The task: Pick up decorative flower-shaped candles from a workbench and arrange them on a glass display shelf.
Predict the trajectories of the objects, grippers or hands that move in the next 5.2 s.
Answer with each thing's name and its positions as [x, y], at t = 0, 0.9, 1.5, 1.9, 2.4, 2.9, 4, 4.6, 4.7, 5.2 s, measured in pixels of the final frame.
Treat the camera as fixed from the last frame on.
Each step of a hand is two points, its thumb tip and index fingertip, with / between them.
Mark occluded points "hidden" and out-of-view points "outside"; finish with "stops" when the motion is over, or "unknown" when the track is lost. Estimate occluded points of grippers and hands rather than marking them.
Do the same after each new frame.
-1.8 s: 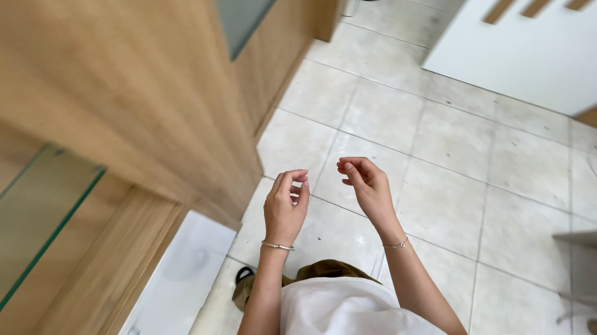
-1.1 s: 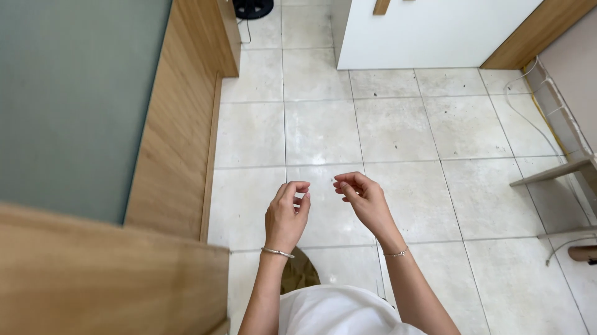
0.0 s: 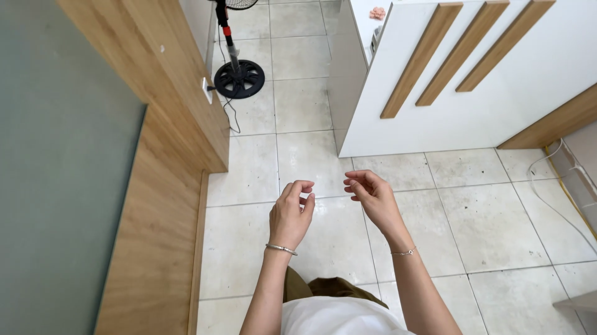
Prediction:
left hand: [311, 196]/[310, 186] [285, 11]/[285, 6] outside outside outside outside outside outside outside outside
right hand: [352, 181]/[346, 176] [312, 6]/[309, 7] outside outside outside outside outside outside outside outside

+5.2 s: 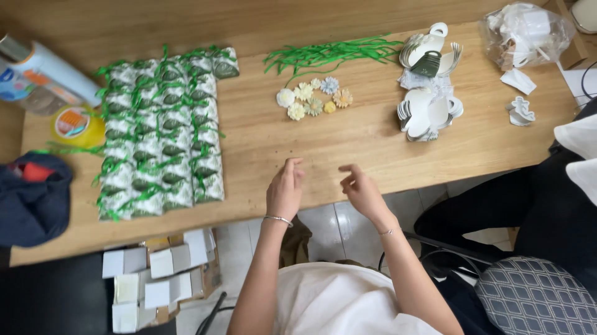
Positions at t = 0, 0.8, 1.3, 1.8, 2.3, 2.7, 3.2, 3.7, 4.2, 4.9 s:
cream layered flower candle: [296, 111] [296, 111] [301, 108] [334, 94] [321, 111] [280, 187] outside outside outside outside
left hand: [299, 178]/[300, 163] [297, 129]/[299, 103] [305, 121]/[296, 101] [343, 108]/[325, 81] [327, 122]/[316, 116] [280, 193]/[274, 194] outside outside outside outside
right hand: [345, 184]/[341, 171] [333, 175]/[337, 169] [335, 158]/[334, 152] [361, 91]/[338, 89] [340, 107]/[316, 115] [292, 164]/[268, 180] outside outside outside outside

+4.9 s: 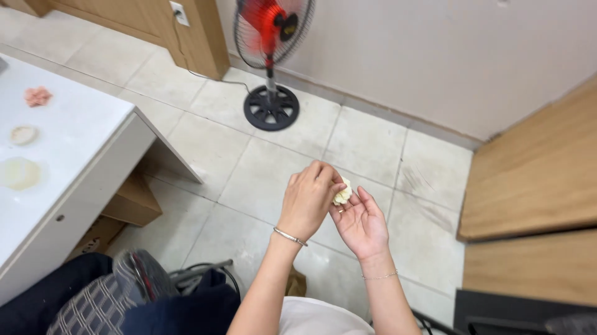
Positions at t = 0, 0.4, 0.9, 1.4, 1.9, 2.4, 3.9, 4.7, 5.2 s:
cream layered flower candle: [341, 192] [270, 110] [216, 29] outside outside outside outside outside outside
left hand: [341, 185]/[334, 183] [284, 128]/[271, 100] [231, 48]/[206, 31] [176, 8]/[152, 2] outside outside outside outside outside
right hand: [361, 189]/[341, 180] [304, 120]/[283, 119] [239, 40]/[221, 48] [180, 6]/[165, 14] outside outside outside outside outside

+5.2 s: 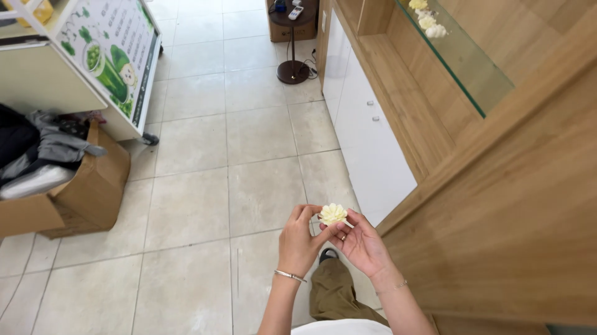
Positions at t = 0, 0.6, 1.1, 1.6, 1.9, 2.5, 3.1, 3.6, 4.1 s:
cream layered flower candle: [332, 215] [385, 90] [430, 42] [443, 26] [443, 28] [449, 22] hidden hidden hidden
left hand: [340, 223]/[321, 211] [390, 98]/[379, 87] [422, 57]/[426, 43] [433, 40]/[439, 26] [432, 42]/[440, 27] [430, 81]/[456, 74] [365, 208]/[411, 232] [357, 315]/outside outside
right hand: [353, 209]/[335, 211] [400, 101]/[388, 99] [422, 57]/[438, 50] [433, 41]/[450, 43] [432, 41]/[449, 45] [449, 99]/[458, 101] [375, 225]/[382, 243] outside outside

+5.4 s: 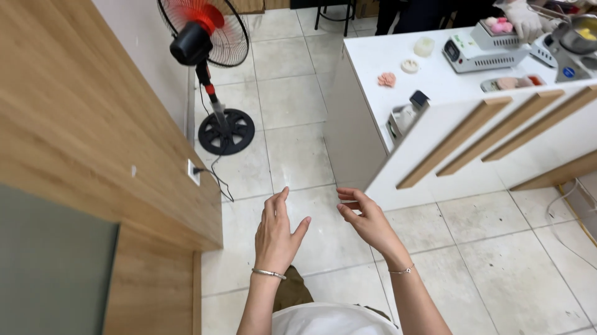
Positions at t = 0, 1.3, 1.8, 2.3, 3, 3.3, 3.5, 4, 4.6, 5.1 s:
left hand: [309, 220]/[284, 189] outside outside outside outside outside outside outside outside outside
right hand: [340, 206]/[339, 192] outside outside outside outside outside outside outside outside outside

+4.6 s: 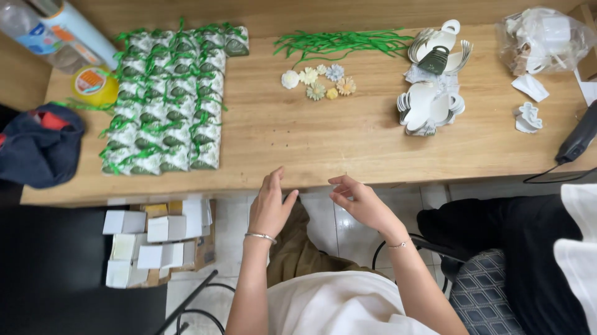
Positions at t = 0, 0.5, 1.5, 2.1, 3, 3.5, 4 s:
white round flower candle with yellow center: [290, 79] [290, 79] [290, 86] [325, 59] [266, 151] outside outside
left hand: [296, 192]/[280, 169] [290, 112]/[277, 95] [298, 96]/[278, 65] [336, 75]/[303, 33] [284, 160]/[240, 148] [253, 334]/outside outside
right hand: [332, 195]/[330, 182] [307, 144]/[309, 137] [328, 127]/[330, 123] [351, 66]/[333, 65] [279, 130]/[257, 144] [217, 299]/[210, 328] outside

